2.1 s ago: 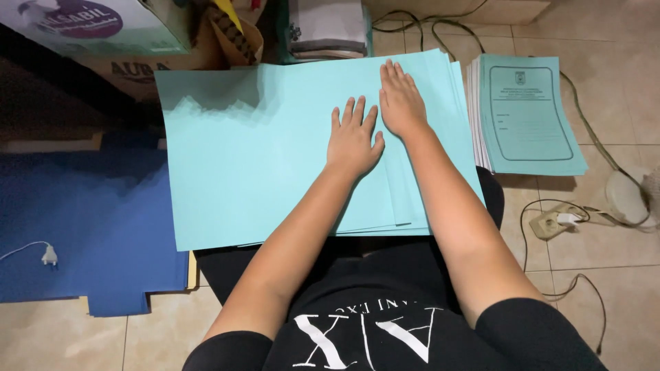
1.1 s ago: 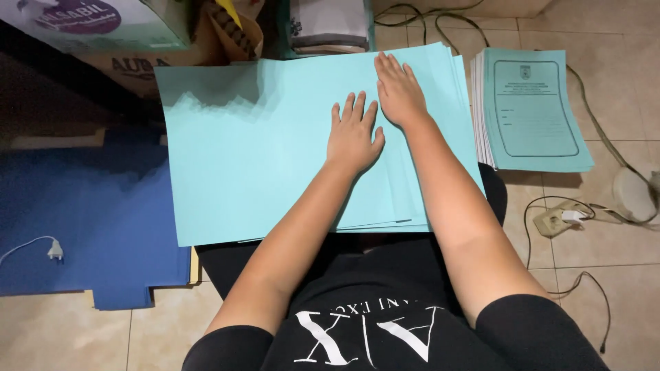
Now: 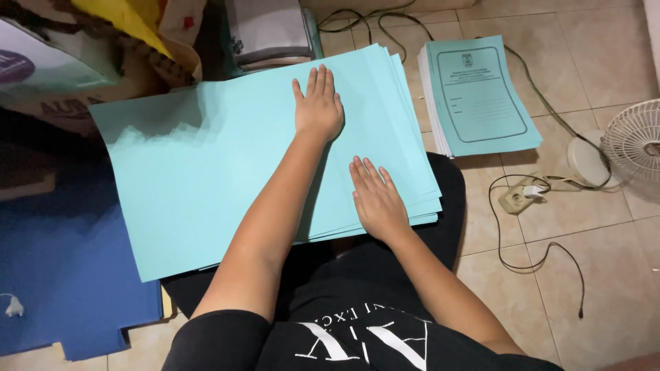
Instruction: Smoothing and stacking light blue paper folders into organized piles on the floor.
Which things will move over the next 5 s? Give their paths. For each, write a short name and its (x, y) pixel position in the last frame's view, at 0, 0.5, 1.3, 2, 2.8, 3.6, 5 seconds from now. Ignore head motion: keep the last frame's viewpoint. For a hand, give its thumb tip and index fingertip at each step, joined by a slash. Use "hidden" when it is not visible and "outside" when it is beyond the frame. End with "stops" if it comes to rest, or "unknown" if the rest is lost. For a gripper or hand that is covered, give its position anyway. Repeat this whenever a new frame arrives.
light blue paper folder: (258, 165) (251, 161) (329, 147) (307, 146) (300, 149) (289, 157) (289, 157)
left hand: (336, 95)/(328, 73) (342, 200)/(343, 170) (293, 189)/(302, 181) (265, 182)/(258, 185) (332, 151)/(322, 123) (322, 145)/(315, 119) (310, 139)/(302, 115)
right hand: (356, 191)/(352, 164) (356, 195)/(355, 180) (443, 170)/(441, 160) (331, 227)/(338, 182) (349, 197)/(335, 177) (340, 180)/(342, 150) (311, 102)/(314, 75)

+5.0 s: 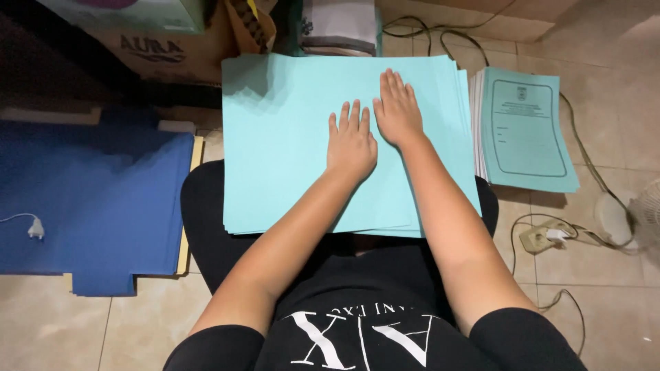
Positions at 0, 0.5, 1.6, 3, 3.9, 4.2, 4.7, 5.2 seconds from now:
left hand: (369, 135)/(365, 110) (368, 134)/(365, 110) (311, 117)/(295, 94) (334, 100)/(323, 76) (336, 189)/(335, 160) (326, 112)/(299, 86) (335, 103)/(329, 76) (333, 100)/(312, 72)
right hand: (376, 100)/(384, 76) (380, 145)/(388, 118) (371, 100)/(382, 77) (362, 87)/(378, 66) (354, 199)/(364, 164) (378, 138)/(395, 112) (353, 92)/(356, 65) (385, 137)/(398, 110)

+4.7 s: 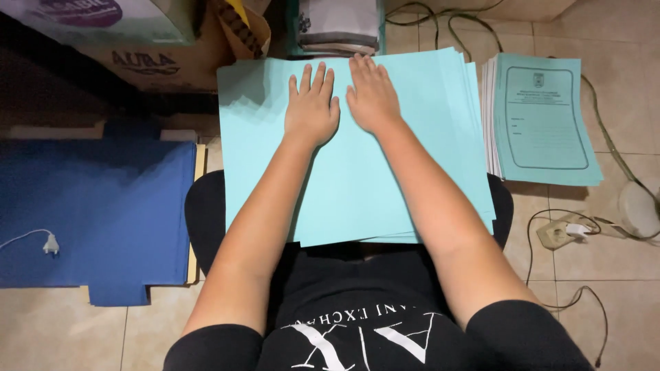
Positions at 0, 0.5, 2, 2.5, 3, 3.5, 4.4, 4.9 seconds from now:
left hand: (334, 99)/(327, 70) (331, 95)/(309, 67) (334, 92)/(328, 69) (329, 206)/(326, 174) (329, 138)/(301, 110) (331, 86)/(297, 64) (336, 134)/(325, 105) (351, 186)/(334, 147)
right hand: (352, 87)/(355, 58) (387, 133)/(400, 103) (361, 86)/(372, 60) (379, 182)/(395, 153) (380, 152)/(399, 123) (359, 76)/(379, 52) (382, 149)/(397, 123) (372, 129)/(390, 102)

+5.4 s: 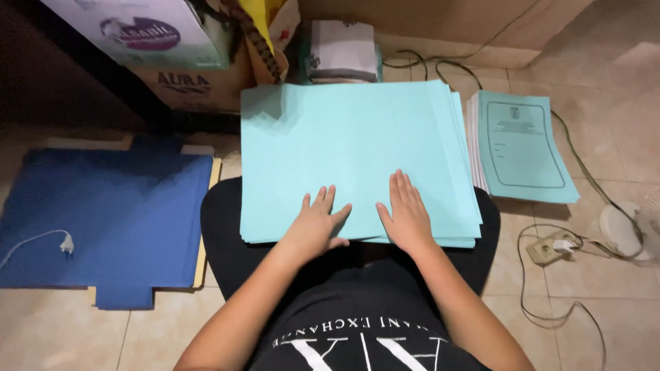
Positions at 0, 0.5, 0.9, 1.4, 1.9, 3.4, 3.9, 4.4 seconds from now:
light blue paper folder: (349, 162) (382, 157) (440, 139) (375, 171) (466, 158) (526, 144) stops
left hand: (345, 246)/(348, 206) (373, 225)/(376, 215) (374, 231)/(383, 219) (365, 211)/(352, 210) (383, 318)/(371, 296) (423, 223)/(428, 194) (418, 225)/(423, 197) (421, 215)/(416, 199)
right hand: (379, 202)/(393, 177) (432, 204)/(431, 189) (440, 198)/(443, 180) (444, 238)/(435, 253) (487, 233)/(486, 222) (537, 188)/(539, 193) (467, 212)/(475, 205) (471, 218)/(474, 207)

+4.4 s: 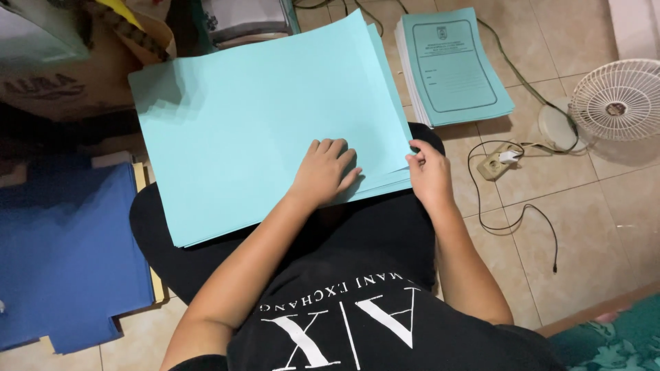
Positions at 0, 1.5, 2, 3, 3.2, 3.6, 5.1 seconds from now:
light blue paper folder: (274, 128) (240, 151) stops
left hand: (358, 169)/(351, 153) (339, 123)/(332, 93) (336, 115)/(324, 87) (335, 114)/(323, 86) (334, 115)/(321, 86) (334, 116)/(322, 89) (331, 111)/(320, 85)
right hand: (409, 159)/(410, 146) (365, 148)/(348, 127) (362, 126)/(344, 103) (363, 139)/(345, 117) (346, 97)/(325, 75) (336, 79)/(317, 56) (362, 155)/(351, 131)

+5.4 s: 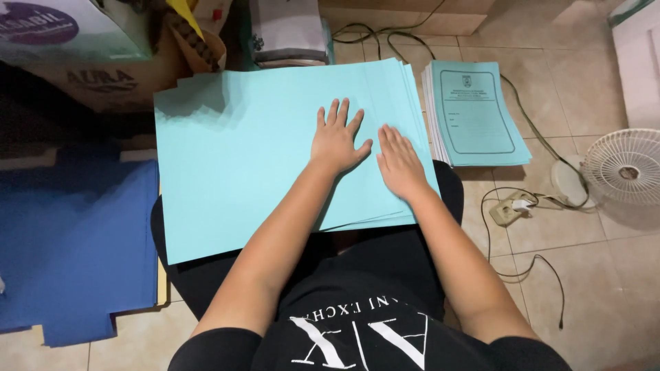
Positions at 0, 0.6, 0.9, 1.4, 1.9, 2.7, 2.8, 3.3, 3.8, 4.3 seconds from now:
left hand: (371, 142)/(360, 114) (369, 138)/(359, 113) (367, 139)/(357, 113) (359, 129)/(347, 108) (362, 134)/(346, 111) (370, 98)/(365, 78) (372, 106)/(368, 86) (376, 136)/(374, 113) (365, 131)/(360, 108) (367, 133)/(361, 111)
right hand: (381, 152)/(381, 128) (370, 122)/(370, 100) (388, 184)/(387, 160) (370, 108)/(369, 86) (375, 128)/(375, 107) (384, 180)/(387, 156) (385, 179)/(387, 154) (383, 186)/(378, 162) (367, 101)/(361, 79) (379, 130)/(372, 108)

